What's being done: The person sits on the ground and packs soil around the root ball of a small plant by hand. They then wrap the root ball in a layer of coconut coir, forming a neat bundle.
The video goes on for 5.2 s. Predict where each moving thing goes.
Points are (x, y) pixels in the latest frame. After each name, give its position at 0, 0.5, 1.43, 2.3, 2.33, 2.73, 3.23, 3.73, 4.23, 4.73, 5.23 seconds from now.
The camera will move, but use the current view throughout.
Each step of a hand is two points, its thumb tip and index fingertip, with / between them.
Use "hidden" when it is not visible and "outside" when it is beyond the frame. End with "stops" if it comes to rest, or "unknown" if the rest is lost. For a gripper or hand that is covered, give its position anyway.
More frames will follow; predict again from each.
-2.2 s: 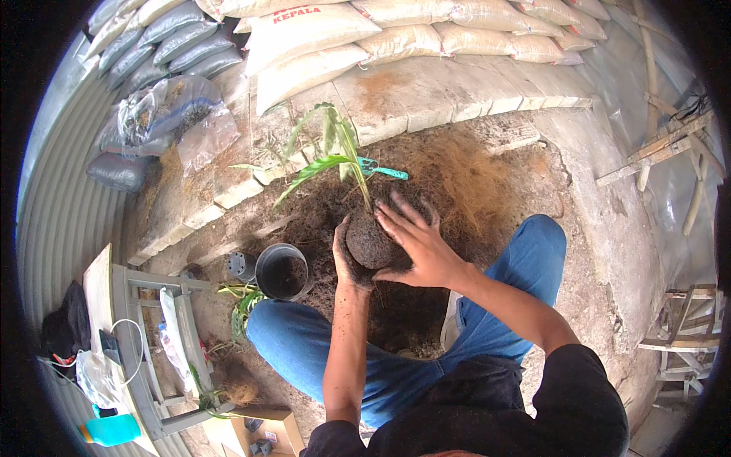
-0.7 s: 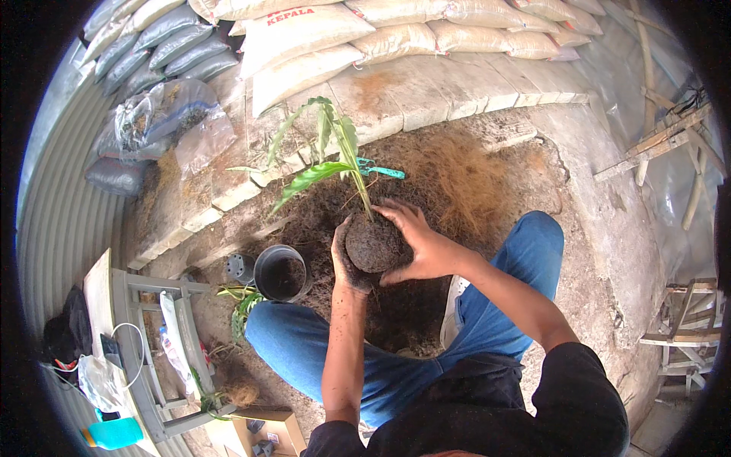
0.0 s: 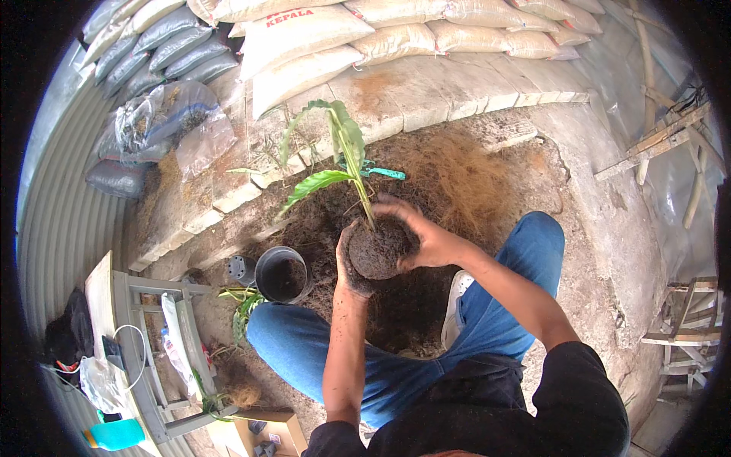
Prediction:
small leafy plant with soil root ball: (376, 246) (376, 248) (373, 245) (368, 240) (368, 241) (376, 243) (395, 245) (371, 236) (346, 234) stops
left hand: (354, 226)/(376, 212) (352, 225)/(374, 212) (349, 225)/(372, 213) (340, 225)/(361, 212) (340, 225)/(361, 212) (349, 222)/(375, 214) (361, 228)/(396, 222) (345, 220)/(355, 209) (311, 223)/(332, 205) stops
right hand: (397, 274)/(382, 198) (390, 274)/(383, 193) (396, 233)/(409, 181) (381, 274)/(393, 204) (378, 277)/(382, 211) (421, 198)/(398, 196) (420, 213)/(398, 217) (416, 182)/(403, 190) (397, 283)/(414, 266) (392, 303)/(404, 277) (381, 302)/(395, 279)

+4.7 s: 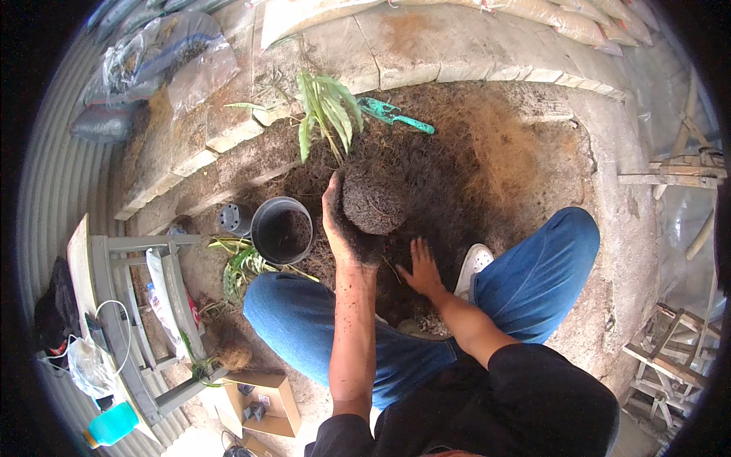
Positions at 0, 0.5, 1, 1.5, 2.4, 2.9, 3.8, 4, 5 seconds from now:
small leafy plant with soil root ball: (372, 199) (378, 198) (378, 201) (370, 202) (360, 199) (356, 199) (362, 198) (371, 200) (389, 209)
left hand: (329, 183)/(354, 162) (335, 183)/(361, 164) (335, 184)/(358, 166) (327, 186)/(351, 166) (318, 187)/(342, 166) (315, 188)/(341, 165) (319, 187)/(344, 164) (326, 189)/(349, 165) (371, 198)/(380, 182)
right hand: (400, 266)/(415, 240) (387, 264)/(406, 241) (402, 266)/(431, 252) (414, 268)/(410, 256) (429, 220)/(444, 220) (419, 208)/(429, 203) (413, 230)/(411, 220) (415, 188)/(407, 191) (387, 208)/(405, 159)

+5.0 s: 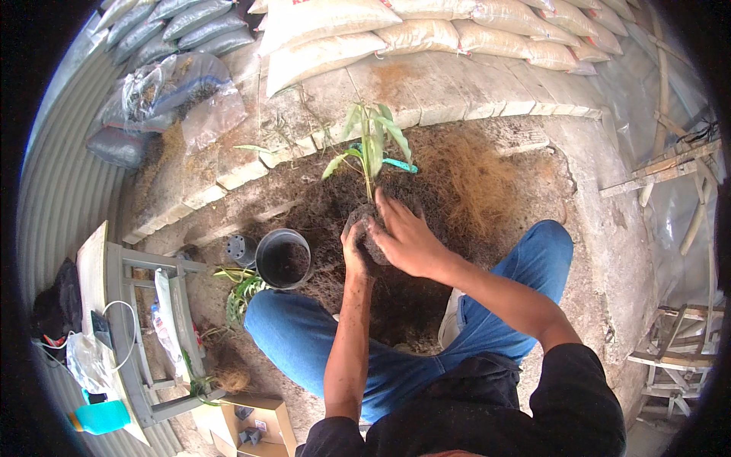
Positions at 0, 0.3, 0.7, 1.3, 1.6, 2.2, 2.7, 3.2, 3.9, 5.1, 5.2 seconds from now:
left hand: (358, 224)/(366, 211) (365, 216)/(376, 202) (357, 217)/(371, 202) (363, 220)/(367, 201) (355, 224)/(358, 202) (355, 227)/(357, 203) (361, 226)/(366, 198) (361, 226)/(359, 189) (338, 228)/(360, 205) (353, 229)/(369, 187) (352, 226)/(369, 193)
right hand: (368, 225)/(383, 188) (409, 173)/(400, 175) (396, 198)/(397, 185) (362, 252)/(392, 195) (378, 221)/(402, 170) (371, 227)/(393, 179) (369, 265)/(386, 188) (381, 261)/(381, 192) (397, 274)/(405, 194) (399, 253)/(411, 183) (389, 259)/(398, 196)

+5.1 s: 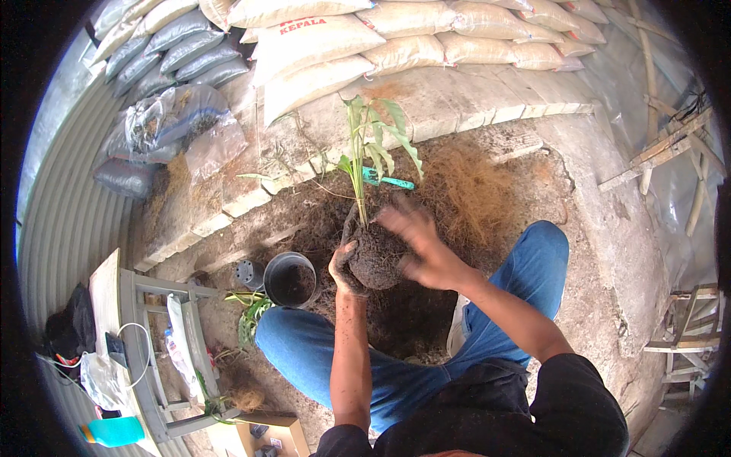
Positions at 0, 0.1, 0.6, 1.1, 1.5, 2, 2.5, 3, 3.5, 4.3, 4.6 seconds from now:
small leafy plant with soil root ball: (375, 251) (376, 252) (381, 248) (392, 243) (402, 250) (405, 251) (403, 256) (407, 251) (407, 253) (404, 263) (400, 269)
left hand: (349, 247)/(362, 208) (349, 245)/(363, 213) (352, 236)/(369, 222) (377, 232)/(372, 215) (402, 230)/(392, 218) (407, 233)/(403, 225) (410, 245)/(403, 224) (423, 248)/(405, 232) (415, 237)/(403, 227) (415, 254)/(408, 229) (396, 245)/(396, 229)
right hand: (393, 266)/(399, 200) (386, 274)/(389, 214) (389, 275)/(395, 213) (414, 212)/(390, 218) (414, 226)/(398, 229) (419, 228)/(404, 232) (416, 233)/(400, 237) (426, 232)/(407, 235) (426, 231)/(410, 232) (414, 237)/(394, 240) (403, 242)/(383, 252)

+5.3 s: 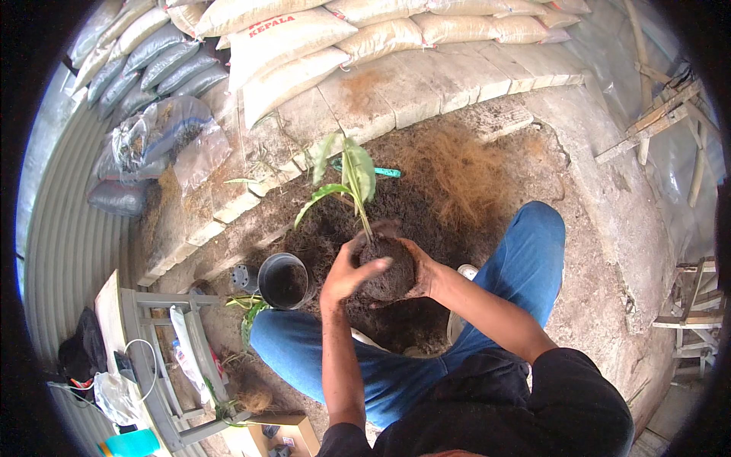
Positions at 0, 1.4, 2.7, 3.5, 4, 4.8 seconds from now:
small leafy plant with soil root ball: (385, 266) (395, 245) (400, 240) (391, 259) (391, 257) (400, 242)
left hand: (392, 263)/(387, 226) (379, 228)/(369, 221) (383, 226)/(378, 212) (381, 237)/(382, 217) (378, 240)/(379, 223) (384, 229)/(373, 214)
right hand: (384, 239)/(365, 252) (407, 216)/(386, 221) (411, 212)/(390, 216) (396, 226)/(381, 232) (396, 226)/(381, 232) (415, 210)/(395, 212)

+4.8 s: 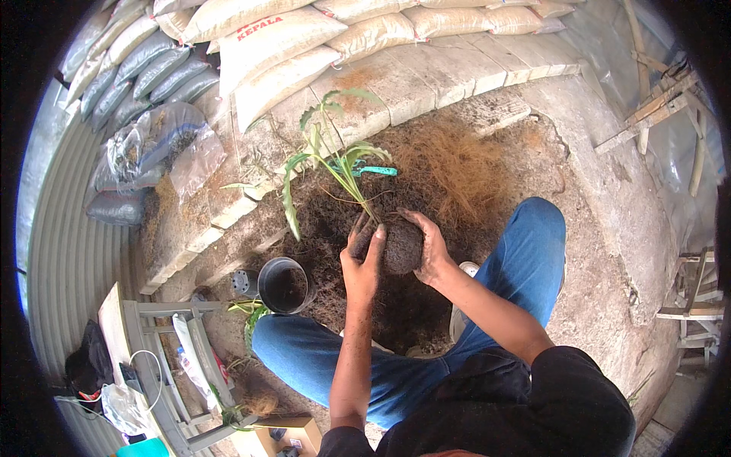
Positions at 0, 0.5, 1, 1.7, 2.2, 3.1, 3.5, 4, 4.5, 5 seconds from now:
small leafy plant with soil root ball: (396, 244) (395, 245) (397, 246) (399, 240) (404, 238) (403, 237) (381, 232) (395, 237) (386, 265) (392, 253)
left hand: (380, 232)/(368, 217) (379, 229)/(372, 218) (380, 229)/(376, 220) (367, 240)/(365, 217) (390, 247)/(382, 216) (389, 242)/(371, 211) (397, 235)/(364, 216) (389, 239)/(363, 209) (374, 243)/(378, 229) (371, 231)/(371, 218)
right hand: (410, 212)/(391, 214) (410, 215)/(391, 216) (413, 217)/(394, 216) (416, 210)/(397, 210) (419, 207)/(400, 207) (422, 206)/(401, 208) (429, 215)/(404, 207) (410, 213)/(388, 214) (391, 233)/(372, 241) (404, 223)/(386, 228)

